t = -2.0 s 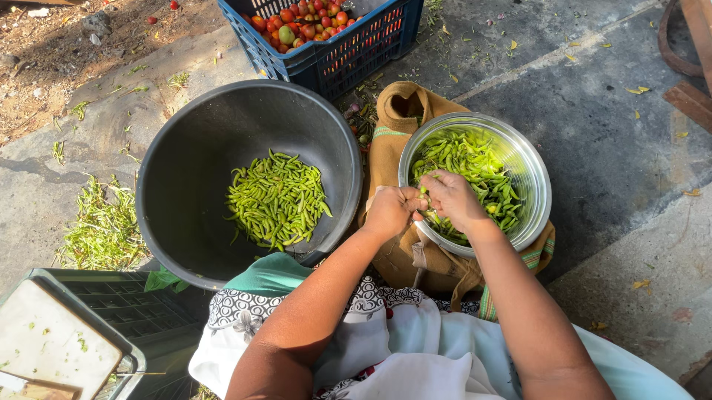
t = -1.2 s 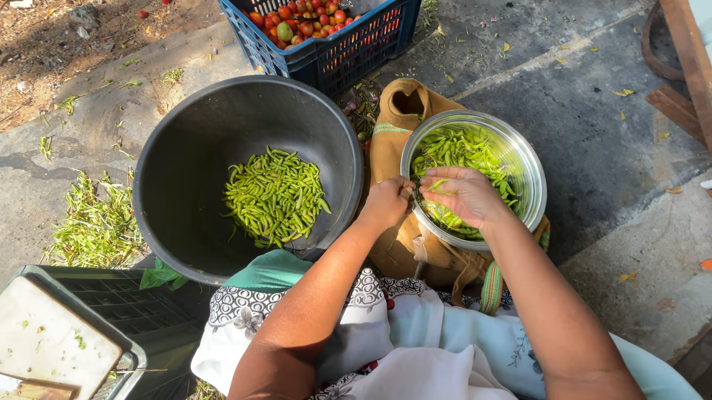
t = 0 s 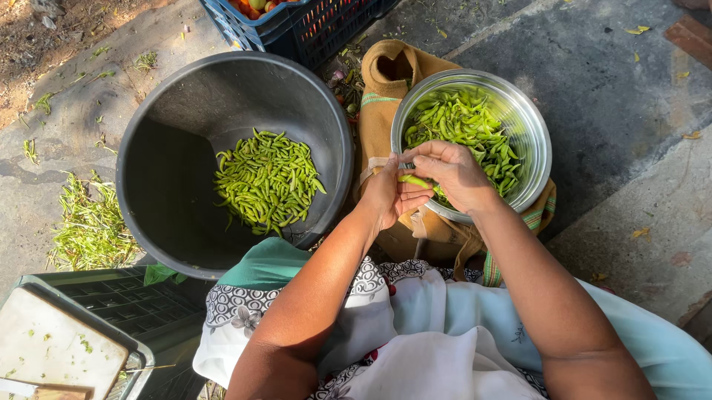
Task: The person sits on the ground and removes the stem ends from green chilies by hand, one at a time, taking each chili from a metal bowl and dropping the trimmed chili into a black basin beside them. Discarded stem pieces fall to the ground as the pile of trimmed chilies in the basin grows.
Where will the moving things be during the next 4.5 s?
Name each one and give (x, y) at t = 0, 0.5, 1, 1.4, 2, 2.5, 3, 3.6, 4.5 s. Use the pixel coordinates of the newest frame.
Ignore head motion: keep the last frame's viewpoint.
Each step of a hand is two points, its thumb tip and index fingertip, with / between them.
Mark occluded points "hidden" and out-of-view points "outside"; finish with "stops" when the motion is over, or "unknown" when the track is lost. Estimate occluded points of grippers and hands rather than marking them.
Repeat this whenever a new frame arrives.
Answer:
handful of green chilies: (416, 181) (432, 173) (446, 165) (430, 176) (439, 176) (446, 176) hidden hidden hidden
left hand: (395, 158)/(419, 177) (393, 166)/(397, 178) (404, 159)/(406, 164) (380, 139)/(385, 144) (374, 136)/(380, 141) (383, 137)/(387, 141) (378, 136)/(383, 140) (383, 142)/(386, 147) (384, 135)/(387, 141)
right hand: (422, 162)/(411, 158) (418, 168)/(417, 163) (445, 149)/(438, 148) (421, 154)/(415, 161) (428, 188)/(414, 182) (433, 164)/(432, 163) (410, 177)/(403, 178) (414, 178)/(412, 173) (379, 206)/(377, 202)

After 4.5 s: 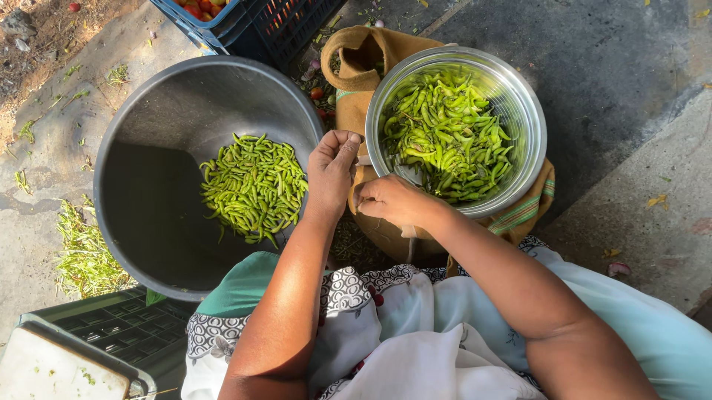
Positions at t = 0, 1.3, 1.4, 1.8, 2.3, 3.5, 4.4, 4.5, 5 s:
handful of green chilies: hidden (449, 162) (451, 165) (434, 162) (412, 158) hidden (407, 157) (408, 158) (436, 161)
right hand: (362, 209)/(361, 205) (431, 143)/(429, 144) (436, 144)/(432, 146) (420, 180)/(415, 177) (406, 156)/(408, 157) (424, 184)/(433, 180) (397, 163)/(399, 160) (395, 166)/(398, 161) (424, 161)/(427, 161)

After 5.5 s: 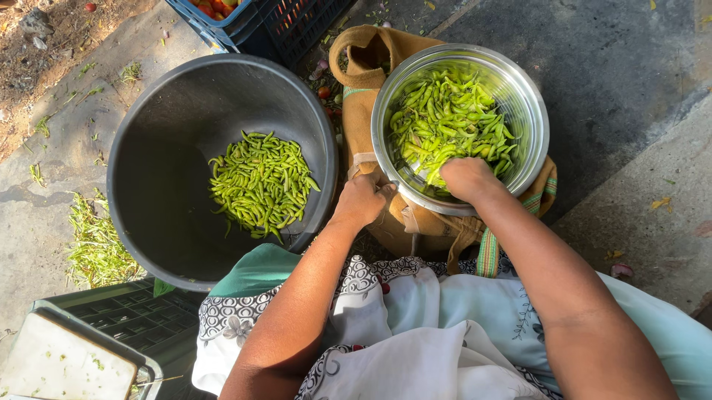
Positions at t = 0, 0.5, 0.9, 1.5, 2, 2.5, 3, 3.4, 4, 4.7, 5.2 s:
handful of green chilies: (446, 154) (453, 151) (451, 152) (450, 155) (448, 157) (411, 169) (315, 152) hidden hidden hidden hidden
left hand: (394, 186)/(384, 186) (391, 173)/(383, 175) (357, 141)/(362, 151) (372, 153)/(371, 160) (375, 152)/(375, 160) (356, 142)/(361, 148) (254, 118)/(263, 120) (231, 130)/(213, 117) (312, 134)/(301, 123) (344, 147)/(333, 130) (342, 147)/(331, 132)
right hand: (452, 183)/(450, 181) (444, 133)/(440, 131) (389, 182)/(382, 188) (422, 170)/(418, 164) (429, 146)/(427, 142) (390, 167)/(387, 164) (297, 157)/(297, 151) (366, 201)/(349, 182) (433, 175)/(418, 178) (424, 132)/(418, 128) (378, 196)/(370, 188)

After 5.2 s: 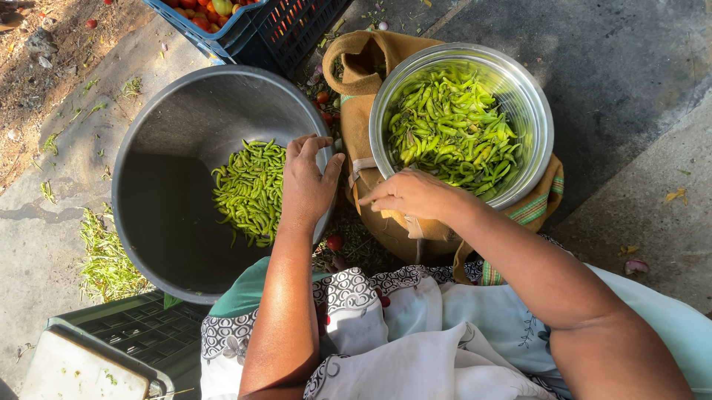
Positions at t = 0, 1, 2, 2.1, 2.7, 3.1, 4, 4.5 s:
handful of green chilies: hidden hidden (446, 144) (438, 151) hidden hidden hidden (451, 164)
left hand: (340, 156)/(327, 141) (344, 158)/(332, 143) (346, 162)/(333, 146) (345, 159)/(332, 144) (346, 161)/(332, 146) (347, 162)/(332, 148) (352, 164)/(337, 149) (355, 165)/(339, 150)
right hand: (379, 203)/(370, 195) (418, 143)/(421, 147) (433, 130)/(435, 135) (417, 142)/(420, 147) (445, 180)/(435, 182) (430, 172)/(429, 170) (422, 175)/(422, 169) (433, 151)/(434, 146)

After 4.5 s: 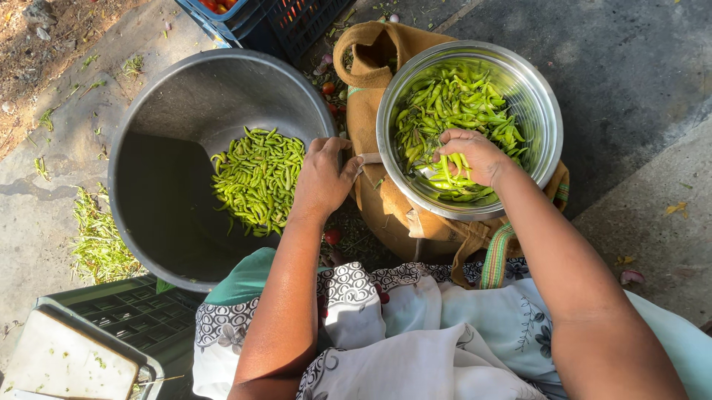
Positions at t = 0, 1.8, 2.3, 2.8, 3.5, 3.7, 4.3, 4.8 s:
handful of green chilies: (456, 164) hidden (524, 159) (485, 167) (434, 177) (423, 179) (445, 170) (450, 159)
right hand: (439, 150)/(440, 145) (654, 293)/(670, 293) (518, 170)/(515, 160) (431, 179)/(430, 170) (427, 183)/(429, 174) (431, 185)/(431, 178) (429, 154)/(429, 150) (440, 140)/(431, 144)

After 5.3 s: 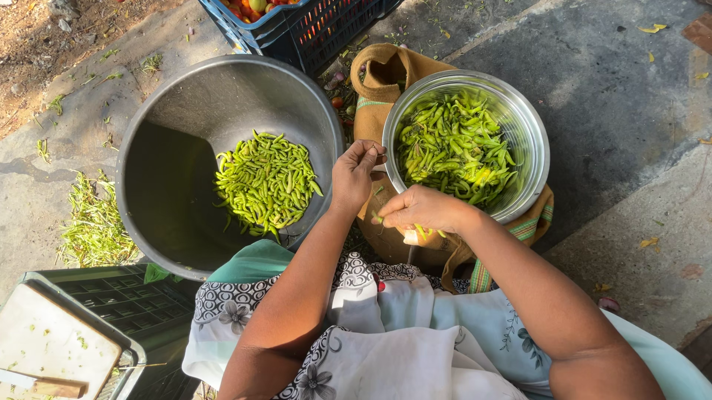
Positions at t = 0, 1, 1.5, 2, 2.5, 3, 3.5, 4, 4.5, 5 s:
handful of green chilies: (427, 232) (443, 177) (420, 169) (439, 193) (418, 180) (459, 196) (434, 179) (418, 187) (437, 200) (438, 173)
left hand: (373, 146)/(382, 150) (411, 177)/(412, 174) (392, 182)/(389, 183) (405, 189)/(393, 188) (405, 178)/(400, 176) (396, 196)/(390, 203) (414, 191)/(408, 181) (406, 184)/(405, 183) (391, 213)/(382, 210) (421, 186)/(421, 183)
right hand: (383, 222)/(377, 218) (422, 164)/(420, 163) (399, 176)/(409, 170) (442, 199)/(437, 191) (410, 183)/(417, 174) (457, 209)/(460, 193) (425, 192)/(426, 186) (411, 198)/(412, 185) (443, 208)/(446, 198) (424, 170)/(425, 165)

